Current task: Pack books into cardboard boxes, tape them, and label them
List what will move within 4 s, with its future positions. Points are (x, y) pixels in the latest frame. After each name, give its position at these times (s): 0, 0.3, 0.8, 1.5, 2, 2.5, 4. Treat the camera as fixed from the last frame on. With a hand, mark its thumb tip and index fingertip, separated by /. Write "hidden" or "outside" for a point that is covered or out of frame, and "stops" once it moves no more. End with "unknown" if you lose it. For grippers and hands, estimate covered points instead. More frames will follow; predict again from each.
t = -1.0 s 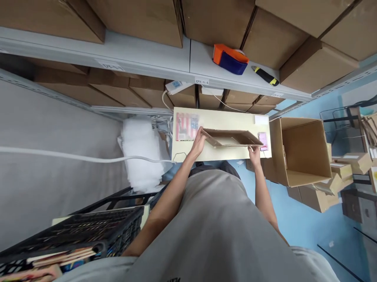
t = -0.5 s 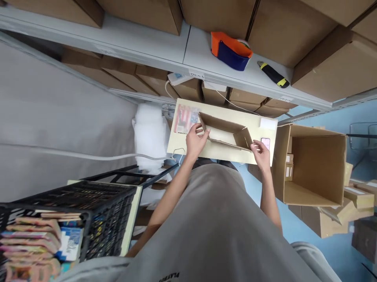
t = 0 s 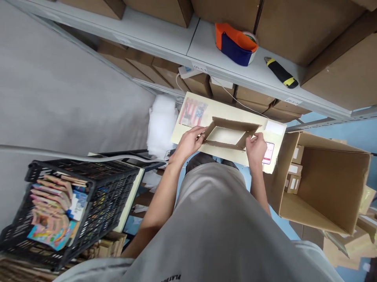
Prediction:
small cardboard box: (229, 134) (230, 135) (220, 127) (219, 126) (220, 128) (225, 133) (228, 127)
left hand: (203, 135)/(210, 129) (202, 135)/(211, 132) (199, 129)/(204, 120) (208, 127)/(202, 107) (204, 119)/(205, 115) (207, 123)/(209, 118) (210, 114)/(212, 112)
right hand: (249, 137)/(251, 137) (251, 136)/(254, 137) (237, 134)/(240, 132) (235, 138)/(245, 127) (235, 133)/(237, 129) (243, 133)/(243, 133) (250, 127)/(247, 127)

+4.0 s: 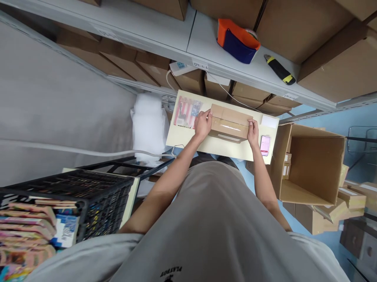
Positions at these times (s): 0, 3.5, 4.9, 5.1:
small cardboard box: (230, 124) (233, 134) (207, 123) (207, 123)
orange and blue tape dispenser: (238, 42) (238, 42) (233, 40) (218, 77)
left hand: (211, 111)/(211, 110) (222, 124)/(213, 118) (211, 76)/(217, 78) (203, 101)/(204, 103)
right hand: (252, 122)/(248, 122) (254, 124)/(246, 128) (235, 53)/(240, 45) (215, 88)/(219, 86)

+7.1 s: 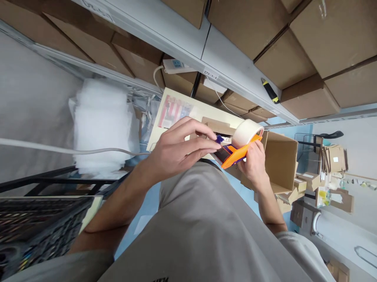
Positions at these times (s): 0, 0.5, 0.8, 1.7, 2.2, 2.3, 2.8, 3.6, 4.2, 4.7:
orange and blue tape dispenser: (237, 150) (230, 161) (223, 154) (224, 136) (222, 136) (221, 137) (218, 137) (251, 144) (245, 144) hidden
white tape roll: (246, 133) (243, 140) (232, 141) hidden hidden hidden hidden hidden hidden hidden
left hand: (214, 148)/(221, 150) (188, 153)/(195, 155) (192, 141)/(193, 144) (192, 132)/(192, 133) (201, 133)/(197, 130) (203, 133)/(196, 124) (214, 150)/(209, 123) (217, 149)/(212, 125) (220, 147)/(213, 125) (217, 150)/(213, 125)
right hand: (239, 151)/(234, 148) (229, 157)/(226, 153) (222, 160)/(221, 151) (227, 139)/(226, 138) (225, 139)/(226, 138) (225, 139)/(226, 139) (223, 140)/(229, 140) (258, 146)/(260, 146) (251, 146)/(253, 146) unknown

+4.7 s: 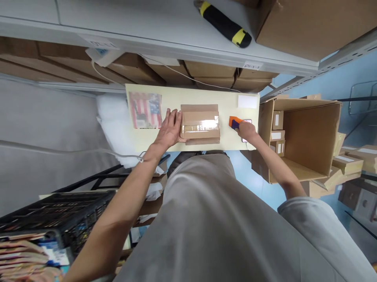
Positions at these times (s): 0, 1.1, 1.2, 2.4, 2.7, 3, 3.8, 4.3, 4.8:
small cardboard box: (200, 125) (200, 125) (200, 125) (200, 125) (200, 125) (200, 125) (200, 125) (200, 125) (192, 122)
orange and blue tape dispenser: hidden (183, 139) (181, 138) (182, 123) (186, 118) (197, 62) outside outside outside
white tape roll: hidden (200, 117) (198, 115) (181, 99) (175, 95) (124, 40) outside outside outside
left hand: (193, 143)/(181, 111) (124, 163)/(125, 103) (114, 157)/(120, 100) (157, 89)/(163, 101) (161, 89)/(158, 92) (91, 23)/(115, 49) outside/(86, 4) (135, 98)/(132, 91) (183, 124)/(164, 117)

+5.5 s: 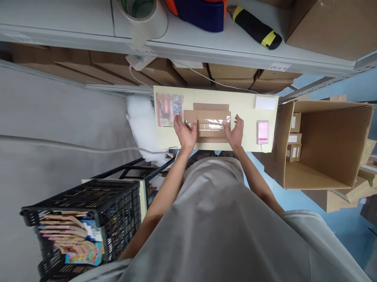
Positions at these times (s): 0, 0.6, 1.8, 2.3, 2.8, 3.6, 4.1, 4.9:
small cardboard box: (210, 123) (209, 123) (213, 114) (209, 111) (218, 117) stops
white tape roll: (141, 13) (141, 13) (141, 13) (141, 13) (141, 13) (120, 90) (124, 131) (281, 249)
left hand: (195, 121)/(181, 113) (188, 122)/(189, 121) (187, 119)/(189, 112) (176, 117)/(185, 120) unknown
right hand: (224, 121)/(235, 113) (227, 120)/(232, 113) (234, 121)/(234, 124) (237, 120)/(233, 125) (210, 94)/(215, 88) (62, 102)/(136, 107) (83, 162)/(142, 151) (282, 254)/(267, 244)

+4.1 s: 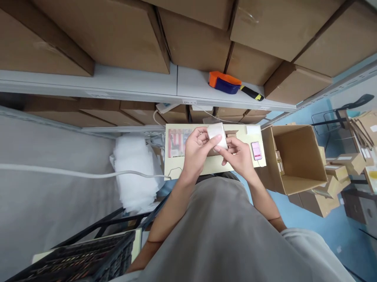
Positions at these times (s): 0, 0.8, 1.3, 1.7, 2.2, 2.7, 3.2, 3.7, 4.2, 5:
white tape roll: (217, 136) (306, 206) (360, 241) outside outside outside outside outside outside hidden
left hand: (220, 134)/(213, 132) (310, 208)/(291, 209) (362, 239)/(347, 237) outside outside outside outside outside outside (368, 173)/(362, 172)
right hand: (211, 148)/(219, 149) (308, 209)/(297, 216) (364, 244)/(347, 245) outside outside outside outside outside outside (371, 176)/(367, 174)

